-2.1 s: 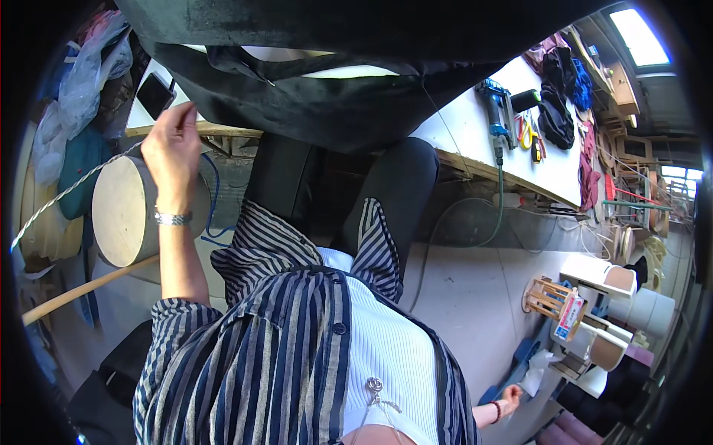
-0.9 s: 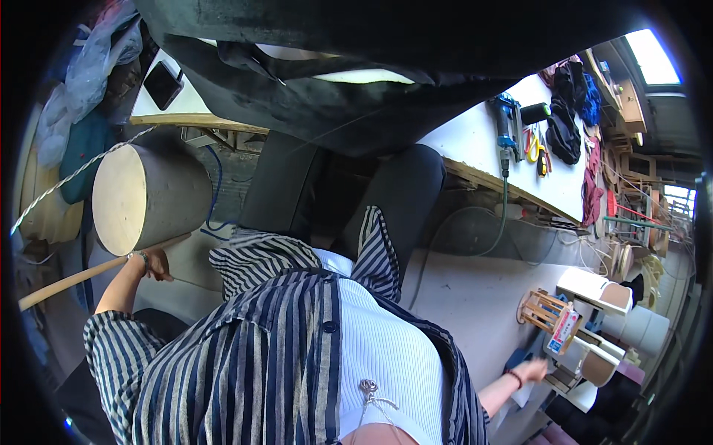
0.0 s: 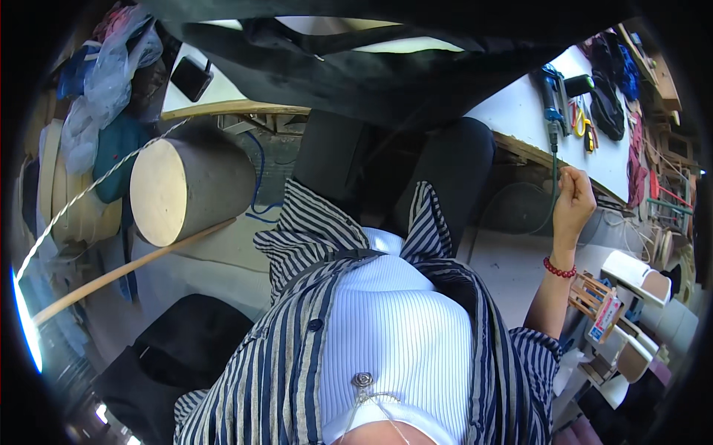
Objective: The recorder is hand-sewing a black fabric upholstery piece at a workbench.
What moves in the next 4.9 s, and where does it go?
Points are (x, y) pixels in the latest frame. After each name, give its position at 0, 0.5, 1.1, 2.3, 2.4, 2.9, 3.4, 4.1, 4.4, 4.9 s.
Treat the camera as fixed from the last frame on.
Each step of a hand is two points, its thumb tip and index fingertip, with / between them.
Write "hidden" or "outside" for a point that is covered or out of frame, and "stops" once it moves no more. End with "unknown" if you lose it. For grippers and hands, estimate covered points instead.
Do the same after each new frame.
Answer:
sewing needle with black thread: (560, 170) (505, 172) (435, 163) (499, 71) (498, 65) (483, 71) (636, 278) (572, 278) (555, 278) (496, 59)
left hand: (212, 346)/(214, 350) (222, 262)/(245, 246) (206, 167)/(211, 161) (455, 93)/(449, 82) (455, 94)/(449, 83) (456, 93)/(448, 80) (453, 87)/(443, 77) (447, 85)/(440, 76) (451, 96)/(443, 90) (448, 97)/(447, 87)
right hand: (567, 171)/(564, 172) (515, 163)/(516, 170) (445, 172)/(443, 172) (523, 78)/(525, 77) (524, 76)/(522, 70) (506, 82)/(501, 79) (642, 303)/(639, 312) (523, 393)/(526, 391) (549, 285)/(550, 280) (517, 75)/(514, 66)

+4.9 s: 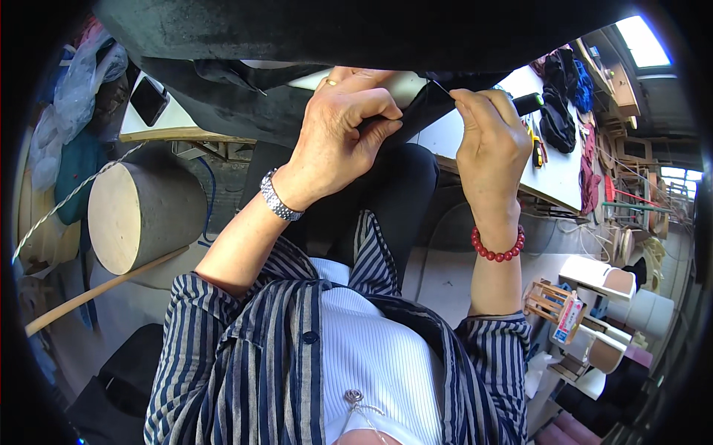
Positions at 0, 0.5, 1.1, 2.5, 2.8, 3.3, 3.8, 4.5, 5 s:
sewing needle with black thread: (441, 88) (439, 97) (438, 92) (557, 367) (502, 393) (483, 185) (441, 90) (589, 338) (530, 406)
left hand: (391, 127)/(390, 118) (393, 126)/(389, 118) (393, 125)/(389, 116) (388, 121)/(382, 113) (395, 121)/(392, 111) (393, 125)/(390, 117) (391, 123)/(387, 117) (388, 124)/(385, 117) (384, 113)/(383, 107)
right hand: (462, 102)/(459, 94) (456, 107)/(453, 103) (459, 99)/(455, 96) (564, 375)/(561, 379) (515, 395)/(516, 397) (495, 196)/(491, 191) (460, 99)/(458, 95) (595, 356)/(592, 359) (537, 395)/(536, 399)

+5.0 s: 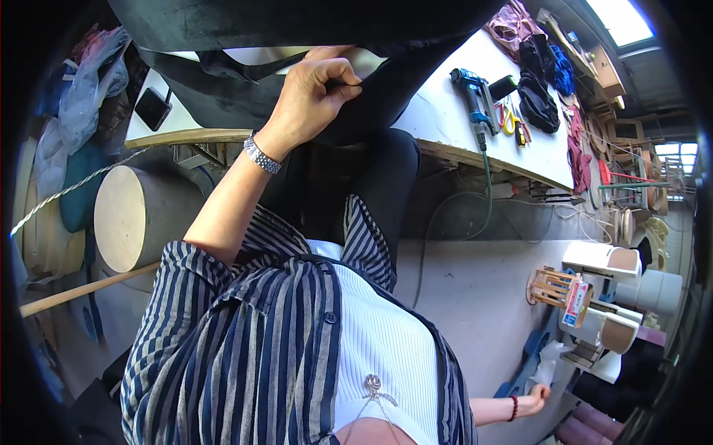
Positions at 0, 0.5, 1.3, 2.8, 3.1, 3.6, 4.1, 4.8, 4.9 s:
sewing needle with black thread: (546, 387) (520, 291) (404, 60) (399, 61) (394, 64) (532, 267) (557, 350) (517, 269) (490, 203)
left hand: (351, 90)/(348, 84) (351, 89)/(349, 85) (359, 102)/(350, 94) (354, 104)/(348, 98) (354, 97)/(352, 93) stops
right hand: (552, 375)/(551, 380) (517, 291)/(517, 288) (427, 73)/(421, 67) (419, 67)/(416, 65) (414, 64)/(414, 64) (525, 189)/(536, 207) (564, 358)/(559, 364) (518, 269)/(513, 266) (496, 203)/(491, 201)

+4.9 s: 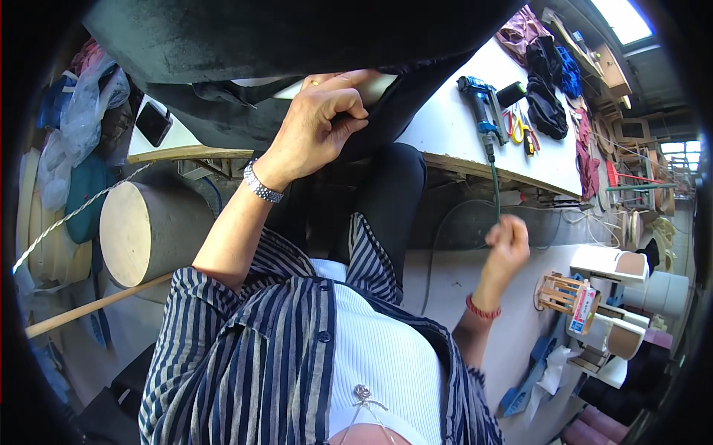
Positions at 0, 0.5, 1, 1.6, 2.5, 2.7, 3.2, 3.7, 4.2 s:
sewing needle with black thread: (498, 221) (426, 81) (490, 265) (444, 115) (421, 99) (549, 174) (544, 387) (528, 315) (428, 90)
left hand: (355, 117)/(349, 118) (363, 123)/(352, 120) (364, 123)/(355, 117) (367, 127)/(349, 117) (373, 122)/(350, 121) (377, 120)/(356, 116) (366, 113)/(346, 107) (375, 105)/(358, 93) (384, 82)/(377, 69)
right hand: (504, 222)/(499, 220) (446, 93)/(444, 86) (478, 277)/(476, 274) (455, 124)/(452, 119) (427, 100)/(426, 108) (573, 204)/(571, 209) (561, 383)/(557, 387) (522, 322)/(521, 326) (448, 100)/(448, 106)

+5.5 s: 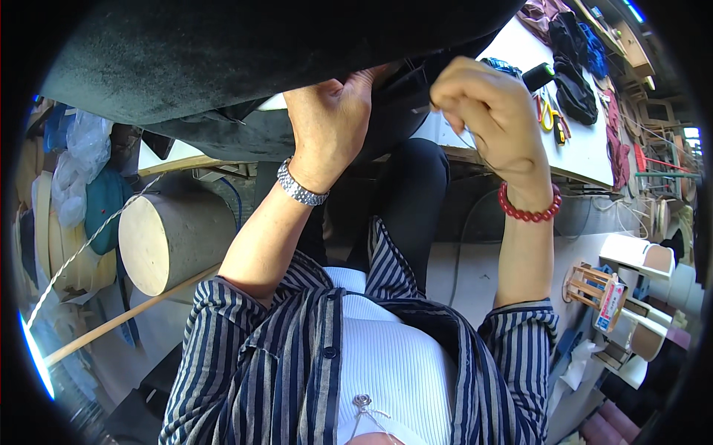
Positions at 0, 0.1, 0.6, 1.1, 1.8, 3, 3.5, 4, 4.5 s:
sewing needle with black thread: (421, 109) (476, 151) (571, 365) (564, 310) (429, 62) hidden (517, 174) (430, 49) (404, 77)
left hand: (372, 63)/(368, 60) (370, 62)/(367, 55) (372, 54)/(368, 42) (373, 46)/(370, 37) (385, 53)/(373, 52) (384, 47)/(368, 38) (378, 59)/(361, 35) (371, 47)/(358, 20) (374, 46)/(353, 7)
right hand: (452, 93)/(446, 102) (498, 152)/(491, 174) (575, 373)/(571, 377) (521, 374)/(522, 370) (461, 75)/(455, 72) (524, 360)/(524, 360) (523, 185)/(523, 182) (460, 62)/(455, 60) (434, 78)/(428, 73)

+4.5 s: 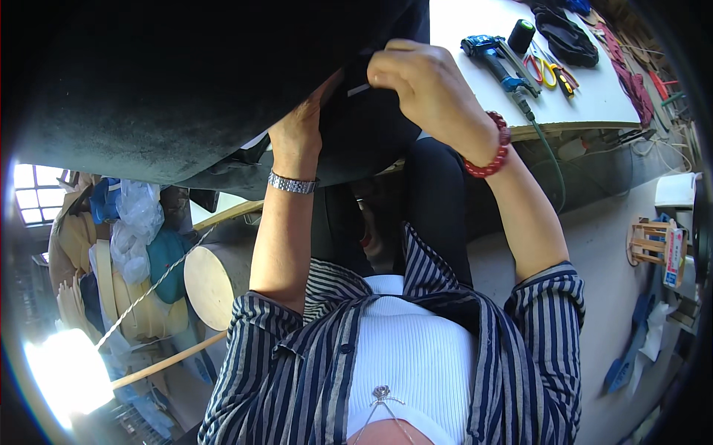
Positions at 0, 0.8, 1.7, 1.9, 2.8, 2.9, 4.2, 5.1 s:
sewing needle with black thread: (359, 89) (373, 58) (516, 160) (620, 259) hidden hidden (416, 122) (555, 170)
left hand: (328, 75)/(303, 50) (319, 73)/(305, 54) (331, 73)/(308, 53) (340, 69)/(318, 51) (351, 58)/(328, 47) (346, 59)/(320, 47) (368, 117)/(323, 79) (377, 157)/(364, 127)
right hand: (384, 79)/(376, 78) (398, 53)/(396, 55) (532, 186)/(549, 195) (625, 286)/(623, 291) (599, 377)/(598, 379) (592, 376)/(591, 376) (438, 127)/(435, 128) (559, 188)/(555, 176)

